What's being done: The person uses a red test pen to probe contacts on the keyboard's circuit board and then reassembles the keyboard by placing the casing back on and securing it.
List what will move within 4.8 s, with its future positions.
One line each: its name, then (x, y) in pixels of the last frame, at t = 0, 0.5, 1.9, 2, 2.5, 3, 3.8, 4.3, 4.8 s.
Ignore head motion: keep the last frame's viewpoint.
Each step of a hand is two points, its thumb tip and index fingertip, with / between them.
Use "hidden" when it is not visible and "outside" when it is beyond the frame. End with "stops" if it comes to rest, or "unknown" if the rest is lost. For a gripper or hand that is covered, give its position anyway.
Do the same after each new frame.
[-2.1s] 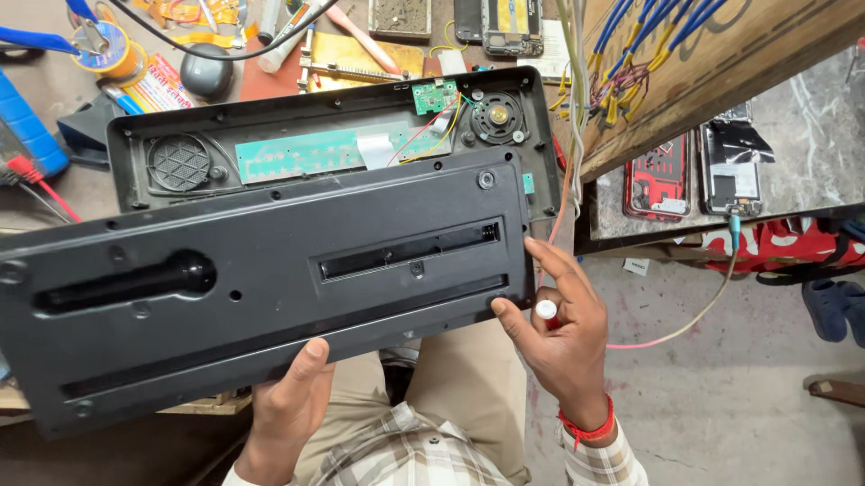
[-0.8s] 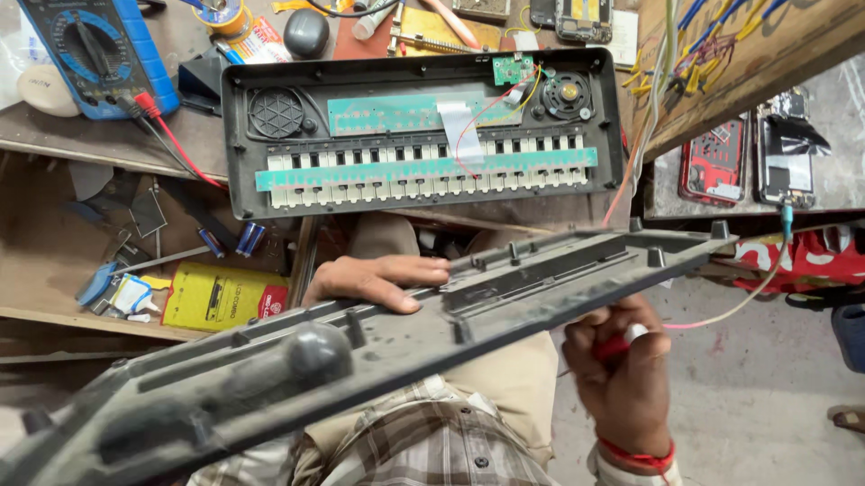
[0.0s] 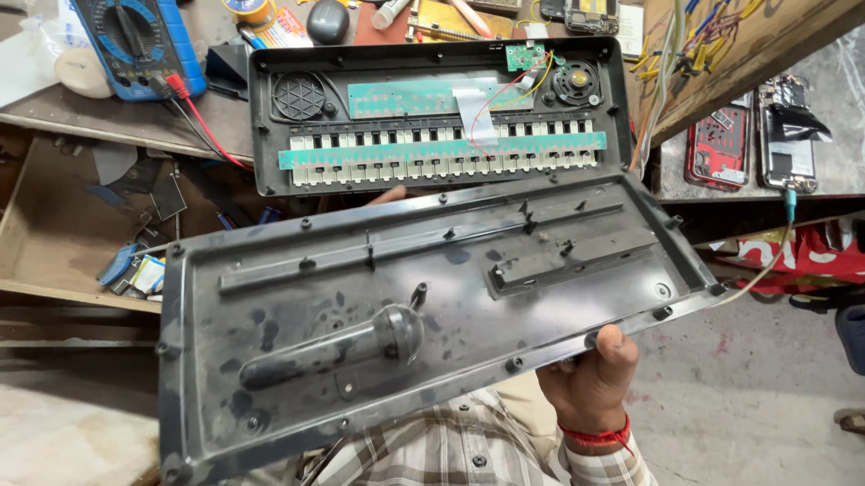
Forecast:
black plastic keyboard back cover: (426, 311) (439, 241) (433, 245) (431, 246) (430, 238) (434, 217) (432, 189) (433, 194) (434, 196)
red test pen screwdriver with white cap: hidden hidden (580, 142) (517, 127) (509, 120) (542, 87) (524, 113) (517, 121) (517, 125)
thin red wire: (482, 108) (482, 108) (482, 108) (482, 108) (492, 137) (504, 126) (490, 156) (482, 155) (481, 152)
left hand: (325, 238)/(382, 187) (332, 373)/(352, 281) (400, 320)/(413, 284) (401, 317)/(413, 278) (404, 312)/(420, 287) (412, 294)/(426, 281) (408, 256)/(429, 237) stops
right hand: (613, 333)/(580, 343) (572, 308)/(554, 313) (549, 145)/(543, 137) (513, 117)/(493, 119) (505, 122)/(486, 123) (515, 100)/(495, 95) (515, 131)/(486, 128) (512, 136)/(481, 133) (511, 140)/(476, 132)

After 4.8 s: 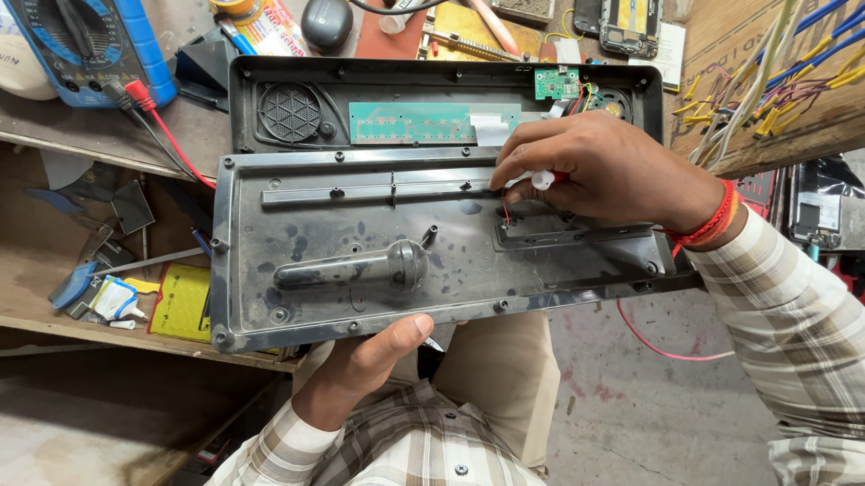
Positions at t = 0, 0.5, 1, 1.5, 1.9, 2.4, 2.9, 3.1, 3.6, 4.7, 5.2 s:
black plastic keyboard back cover: (446, 246) (440, 243) (436, 246) (437, 247) (427, 240) (422, 237) (431, 231) (427, 224) (418, 210) (367, 134) (377, 113)
red test pen screwdriver with white cap: (550, 180) (645, 128) (567, 152) (551, 140) (630, 144) (641, 167) (835, 225) (779, 247) (709, 275) (755, 106) (672, 26)
thin red wire: (504, 203) (489, 118) (489, 118) (489, 118) (489, 118) (489, 118) (489, 118) (489, 118) (489, 118) hidden hidden
thin yellow wire: (589, 92) (589, 92) (596, 88) (593, 70) (607, 102) (620, 128) (665, 120) (665, 120) (665, 120) hidden hidden
left hand: (418, 323)/(433, 293) (404, 327)/(418, 280) (402, 326)/(421, 282) (404, 327)/(417, 280) (399, 319)/(421, 267) (393, 314)/(428, 277) (391, 302)/(426, 267) (379, 290)/(429, 276) (370, 271)/(425, 240) (170, 203)/(111, 155) (205, 193)/(154, 139)
right hand: (539, 192)/(502, 184) (608, 140)/(590, 122) (559, 152)/(545, 130) (557, 128)/(548, 126) (655, 132)/(624, 133) (673, 161)/(657, 159) (774, 248)/(767, 171) (835, 303)/outside (670, 242)/(719, 229) (699, 74)/(698, 79) (633, 6)/(654, 16)

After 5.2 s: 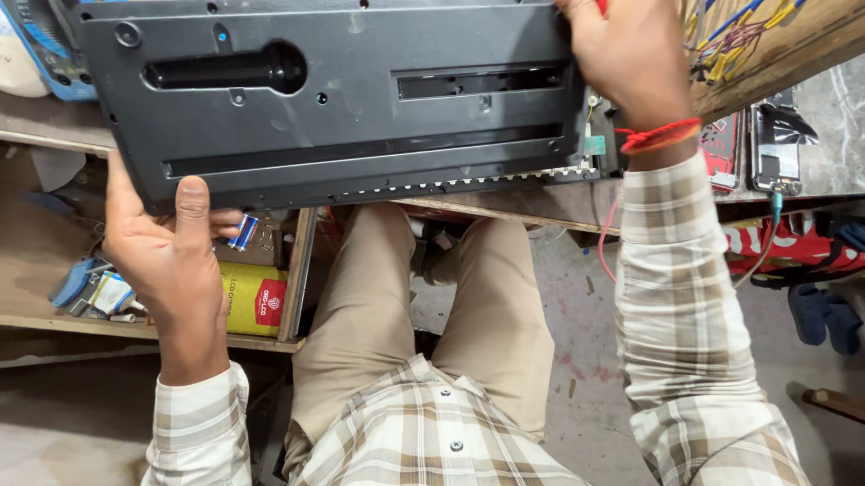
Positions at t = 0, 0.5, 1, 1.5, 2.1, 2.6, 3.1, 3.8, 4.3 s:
black plastic keyboard back cover: (345, 97) (384, 98) (407, 104) (413, 103) (438, 97) (442, 93) (444, 92) (451, 84) (429, 80)
red test pen screwdriver with white cap: (603, 7) (626, 14) (644, 16) (646, 17) (659, 16) (666, 17) (661, 26) (667, 33) (663, 23)
left hand: (194, 171)/(147, 130) (264, 192)/(154, 145) (304, 206)/(176, 136) (306, 205)/(177, 134) (318, 198)/(186, 125) (313, 199)/(186, 130) (302, 206)/(187, 134) (302, 188)/(197, 123) (274, 187)/(176, 123)
right hand: outside (589, 7)/outside (612, 8)/(629, 21) (617, 16)/(632, 25) (624, 7)/(636, 11) outside (584, 77)/(616, 13) (601, 75)/outside (593, 74)/(628, 13)

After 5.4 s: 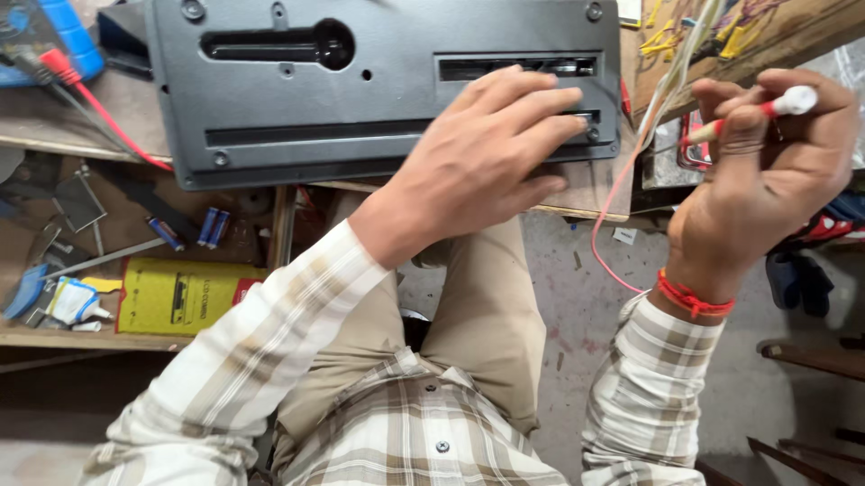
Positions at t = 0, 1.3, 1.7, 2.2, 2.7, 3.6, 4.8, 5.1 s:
black plastic keyboard back cover: (389, 81) (367, 87) (369, 89) (373, 93) stops
red test pen screwdriver with white cap: (741, 120) (676, 132) (651, 130) (648, 128) (644, 134) (658, 133) (661, 133) (643, 131)
left hand: (553, 182)/(573, 113) (535, 175)/(557, 137) (533, 170)/(554, 137) (523, 172)/(546, 137) (525, 173)/(545, 135) (528, 173)/(549, 137) stops
right hand: (760, 96)/(782, 83) (674, 112)/(721, 116) (660, 124)/(687, 114) (652, 117)/(685, 115) (648, 124)/(682, 131) (645, 125)/(692, 132) (657, 113)/(703, 122) (643, 119)/(680, 127)

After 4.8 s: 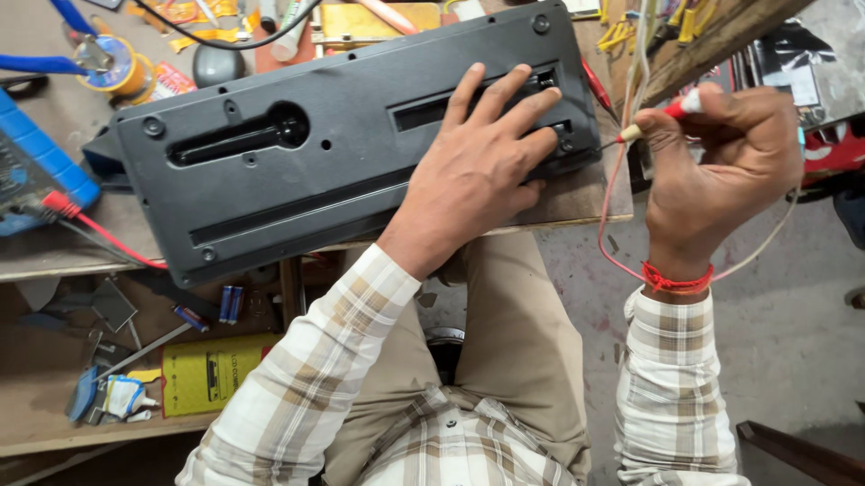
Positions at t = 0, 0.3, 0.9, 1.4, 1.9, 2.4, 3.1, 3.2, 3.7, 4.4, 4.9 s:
red test pen screwdriver with white cap: (654, 123) (635, 124) (644, 127) (656, 118) (641, 126) (650, 129) (636, 129) (643, 131) (661, 114) (647, 117) (644, 128)
right hand: (645, 104)/(697, 103) (631, 113)/(674, 112) (622, 112)/(687, 108) (639, 114)/(707, 111) (637, 117)/(687, 117) (653, 111)/(704, 118) (624, 132)/(685, 126) (610, 122)/(687, 117) (636, 109)/(718, 103) (628, 119)/(695, 108) (616, 114)/(689, 114)

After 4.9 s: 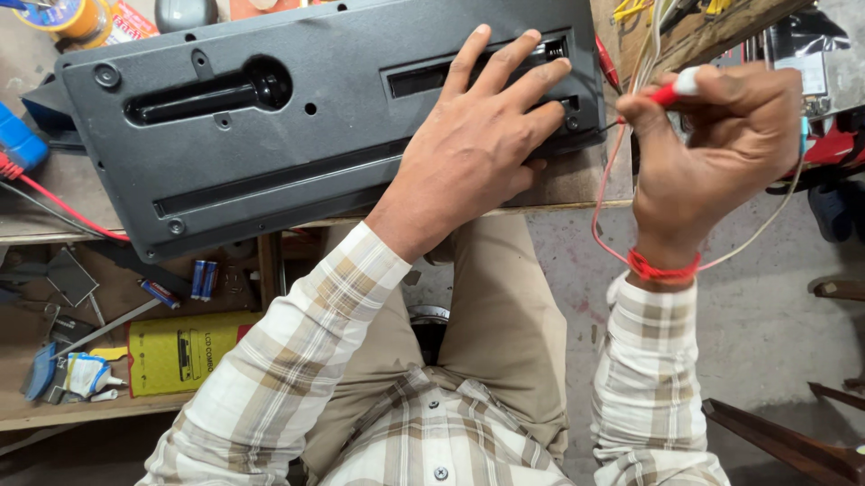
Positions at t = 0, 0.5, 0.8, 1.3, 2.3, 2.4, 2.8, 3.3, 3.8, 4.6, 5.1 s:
black plastic keyboard back cover: (342, 113) (342, 115) (341, 116) (342, 117) (399, 88) (392, 91) (384, 137) (360, 157) stops
red test pen screwdriver with white cap: (651, 101) (660, 95) (667, 92) (666, 99) (673, 77) (651, 49) outside outside outside outside outside
left hand: (523, 167)/(543, 121) (525, 164)/(542, 127) (528, 166)/(542, 125) (526, 167)/(544, 124) (529, 137)/(511, 39) (485, 145)/(438, 26) (478, 203)/(451, 63) (471, 212)/(446, 82) stops
right hand: (623, 85)/(700, 89) (650, 84)/(720, 86) (658, 83)/(732, 83) (636, 94)/(713, 103) (652, 94)/(662, 78) (637, 69)/(648, 51) outside outside outside outside outside

